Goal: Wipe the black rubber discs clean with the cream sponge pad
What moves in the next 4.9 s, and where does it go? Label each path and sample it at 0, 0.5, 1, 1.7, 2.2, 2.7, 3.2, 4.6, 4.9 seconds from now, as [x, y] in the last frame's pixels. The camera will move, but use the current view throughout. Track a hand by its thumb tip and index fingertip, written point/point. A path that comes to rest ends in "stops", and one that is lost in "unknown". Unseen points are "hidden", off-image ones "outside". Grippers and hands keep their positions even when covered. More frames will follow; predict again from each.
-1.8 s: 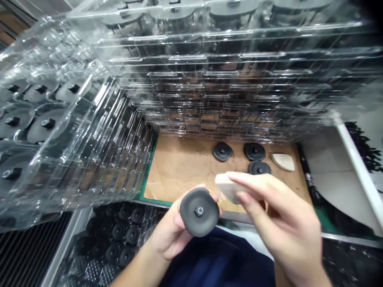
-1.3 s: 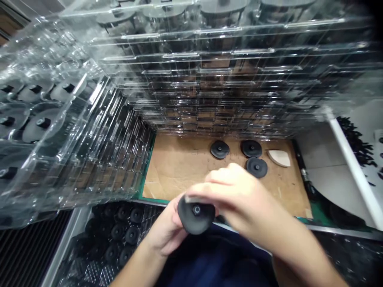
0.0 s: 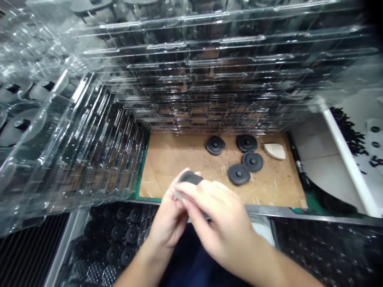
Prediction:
black rubber disc: [191, 182] [193, 198] [195, 208] [194, 201] [197, 198] [196, 204] [189, 186] [202, 200] [202, 215]
cream wedge sponge pad: [181, 195] [212, 205] [249, 194] [241, 228] [233, 216] [215, 196] [234, 196] [183, 220] [237, 179]
left hand: [187, 192]/[187, 171] [191, 212]/[191, 177] [190, 232]/[190, 182] [194, 222]/[188, 177] [194, 219]/[193, 176] [191, 214]/[193, 178] [176, 191]/[187, 172] [197, 223]/[213, 198] [194, 227]/[210, 187]
right hand: [192, 200]/[177, 191] [217, 206]/[203, 203] [243, 199]/[233, 185] [239, 224]/[233, 216] [232, 210]/[225, 199] [222, 198]/[203, 192] [238, 192]/[231, 184] [205, 217]/[182, 221] [235, 177]/[226, 168]

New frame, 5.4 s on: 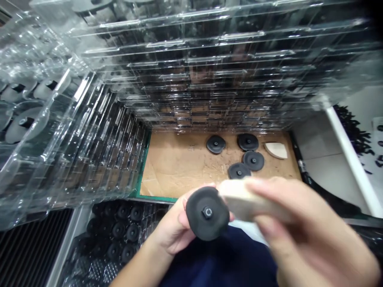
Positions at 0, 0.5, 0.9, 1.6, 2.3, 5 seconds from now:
black rubber disc: [207, 213] [203, 204] [191, 194] [197, 202] [188, 220] hidden
cream wedge sponge pad: [245, 200] [222, 180] [231, 184] [217, 218] [203, 182] hidden
left hand: [200, 221]/[216, 188] [199, 218]/[212, 181] [179, 203]/[194, 172] [199, 212]/[198, 179] [162, 217]/[199, 202] outside
right hand: [242, 205]/[225, 184] [234, 188]/[210, 182] [228, 187]/[221, 174] [219, 215]/[202, 207] [207, 181]/[199, 173] unknown

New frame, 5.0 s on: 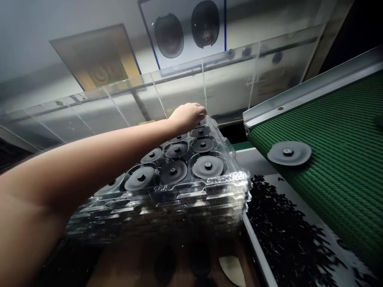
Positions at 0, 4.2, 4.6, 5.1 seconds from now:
black rubber disc: [290, 153] outside outside outside
left hand: [207, 117]/[207, 119] outside outside outside

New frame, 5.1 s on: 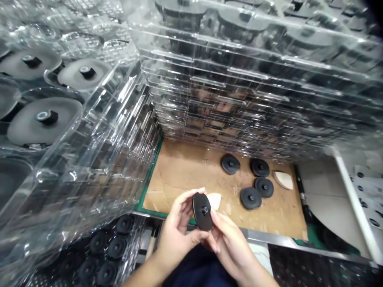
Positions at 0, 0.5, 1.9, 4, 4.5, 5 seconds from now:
black rubber disc: [202, 211] [184, 199] [280, 275] hidden [216, 228] [219, 220]
cream wedge sponge pad: [214, 201] [208, 207] [294, 238] outside [235, 219] [225, 264]
left hand: [205, 232]/[193, 191] [176, 204]/[177, 183] outside/[268, 235] unknown
right hand: [212, 205]/[199, 231] [210, 209]/[206, 201] [305, 247]/[276, 235] outside [234, 215]/[227, 211] [241, 270]/[218, 253]

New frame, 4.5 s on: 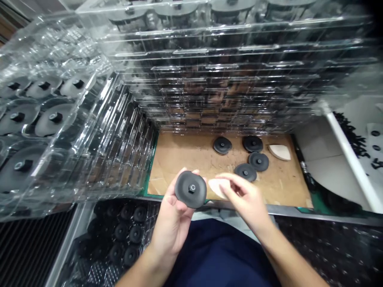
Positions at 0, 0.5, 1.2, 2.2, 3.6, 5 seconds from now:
black rubber disc: [191, 189] [193, 182] [199, 219] [209, 231] [192, 201] [214, 220]
cream wedge sponge pad: [218, 187] [178, 197] [180, 207] [207, 211] [200, 220] [239, 206]
left hand: [187, 201]/[185, 172] [191, 204]/[194, 180] [191, 216]/[205, 185] [187, 211]/[225, 217] [197, 220]/[194, 179] [211, 230]/[219, 196]
right hand: [217, 184]/[212, 183] [192, 202]/[177, 194] [207, 198]/[187, 204] [222, 212]/[207, 222] [202, 217]/[187, 215] [250, 220]/[232, 208]

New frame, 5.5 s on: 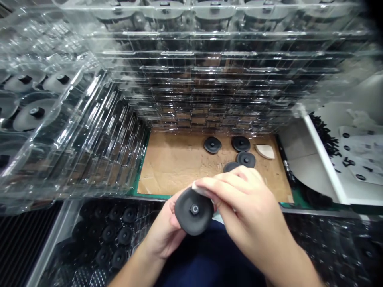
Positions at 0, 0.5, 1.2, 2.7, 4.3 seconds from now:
black rubber disc: [194, 210] [182, 210] [172, 194] [183, 195] [191, 188]
cream wedge sponge pad: [202, 190] [164, 187] [208, 188] [172, 218] [224, 224]
left hand: [192, 217]/[203, 193] [172, 214]/[186, 178] [163, 203]/[171, 175] [184, 212]/[192, 183] [188, 202]/[191, 166]
right hand: [200, 196]/[185, 196] [187, 190]/[171, 192] [210, 189]/[206, 180] [185, 219]/[169, 214] [225, 214]/[214, 204]

